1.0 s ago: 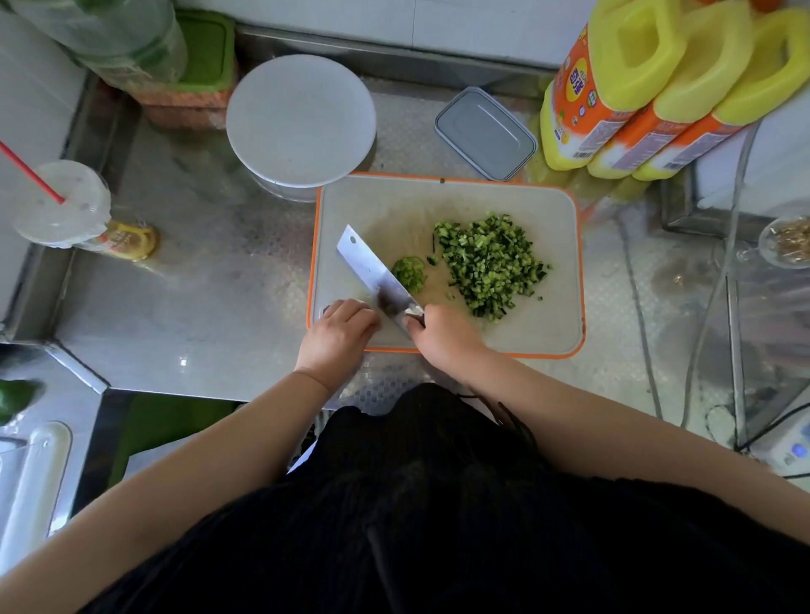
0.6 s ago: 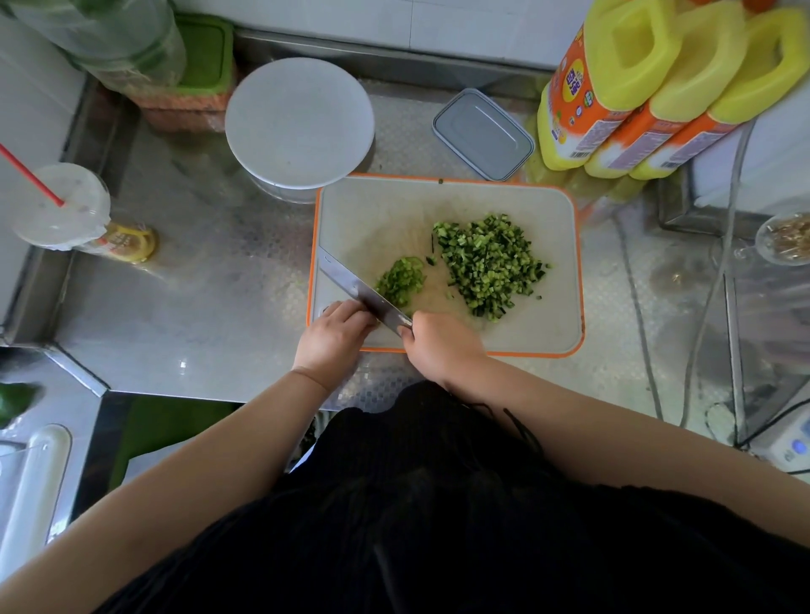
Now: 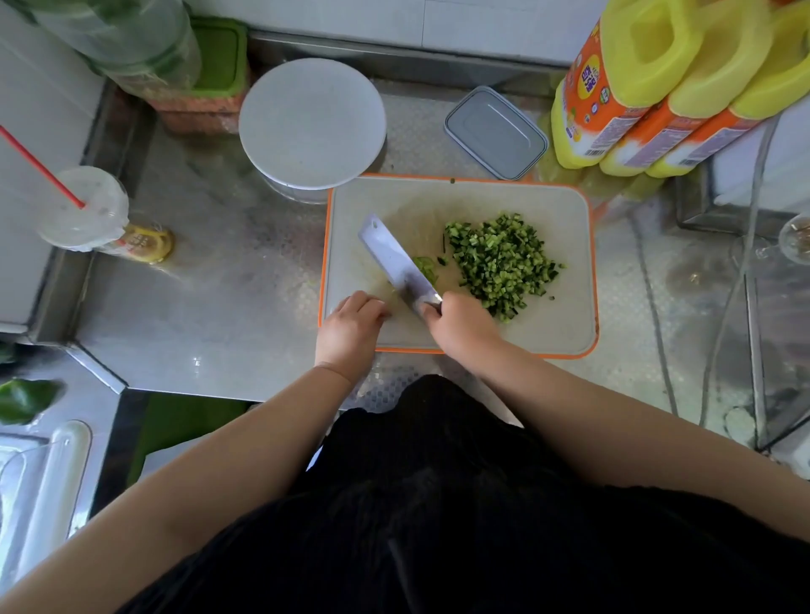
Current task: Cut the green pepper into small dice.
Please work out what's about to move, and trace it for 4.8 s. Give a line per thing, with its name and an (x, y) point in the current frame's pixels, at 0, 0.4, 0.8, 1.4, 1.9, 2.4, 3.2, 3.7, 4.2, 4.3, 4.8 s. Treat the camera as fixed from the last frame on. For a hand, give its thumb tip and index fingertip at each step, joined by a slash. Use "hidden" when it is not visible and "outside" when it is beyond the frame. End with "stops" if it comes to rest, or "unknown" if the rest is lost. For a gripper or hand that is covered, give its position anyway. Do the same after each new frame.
cleaver with black handle: (401, 267) (443, 252) (430, 258) (394, 306) (458, 304) (489, 269) (487, 266) (483, 256) (497, 247) (502, 239) (467, 259)
small pile of diced green pepper: (425, 270) (414, 290) stops
large pile of diced cucumber: (501, 263) (501, 263) (501, 263) (501, 263) (501, 263) (519, 259) (515, 254) (515, 248) (520, 249) (519, 246) (511, 242)
left hand: (381, 318)/(383, 319) (395, 305)/(420, 274) (372, 291)/(394, 257) (452, 323)/(459, 294) (408, 258)/(408, 240) (390, 262)/(408, 237) (413, 270)/(418, 259) (415, 270)/(420, 260) (420, 266)/(430, 248) (414, 259)/(426, 224) (545, 319)/(559, 292)
right hand: (425, 300)/(440, 317) (448, 292)/(460, 320) (464, 313)/(480, 316) (453, 329)/(466, 305) (494, 338)/(502, 320) (503, 314)/(511, 333) (515, 301)/(526, 320) (509, 295)/(520, 314) (514, 292)/(526, 310) (529, 280)/(545, 297) (537, 325)/(561, 313)

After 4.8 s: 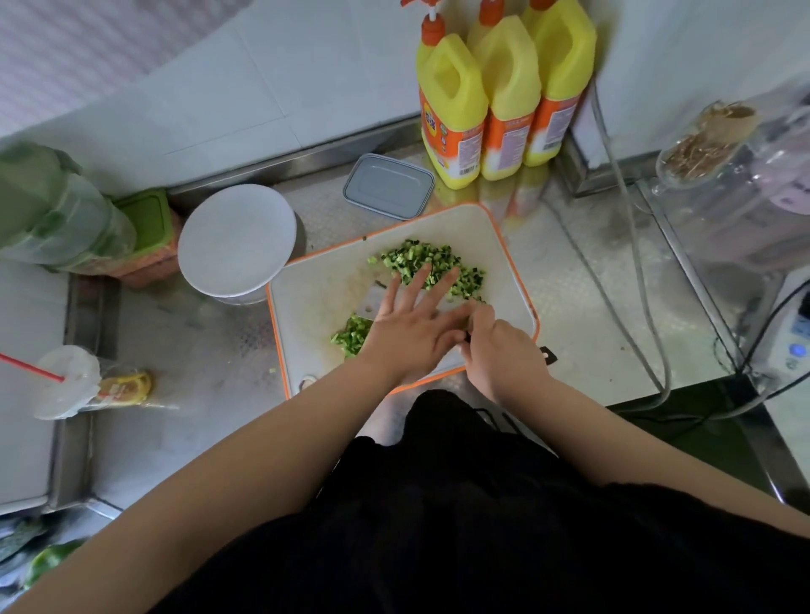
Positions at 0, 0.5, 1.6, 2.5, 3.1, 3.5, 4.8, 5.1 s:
cleaver with black handle: (378, 301) (476, 311) (367, 299) (344, 292) (358, 308) (359, 369) (370, 338) (391, 326)
left hand: (459, 327)/(470, 298) (426, 283)/(426, 262) (310, 319)/(312, 294) (307, 346)/(307, 327) (269, 347)/(268, 329) (242, 336)/(236, 320) (347, 326)/(359, 316) (314, 334)/(328, 299)
right hand: (459, 334)/(479, 315) (507, 352)/(527, 343) (400, 335)/(399, 338) (367, 323)/(385, 333) (400, 315)/(410, 316) (387, 325)/(390, 325) (418, 297)/(410, 307) (453, 314)/(453, 302)

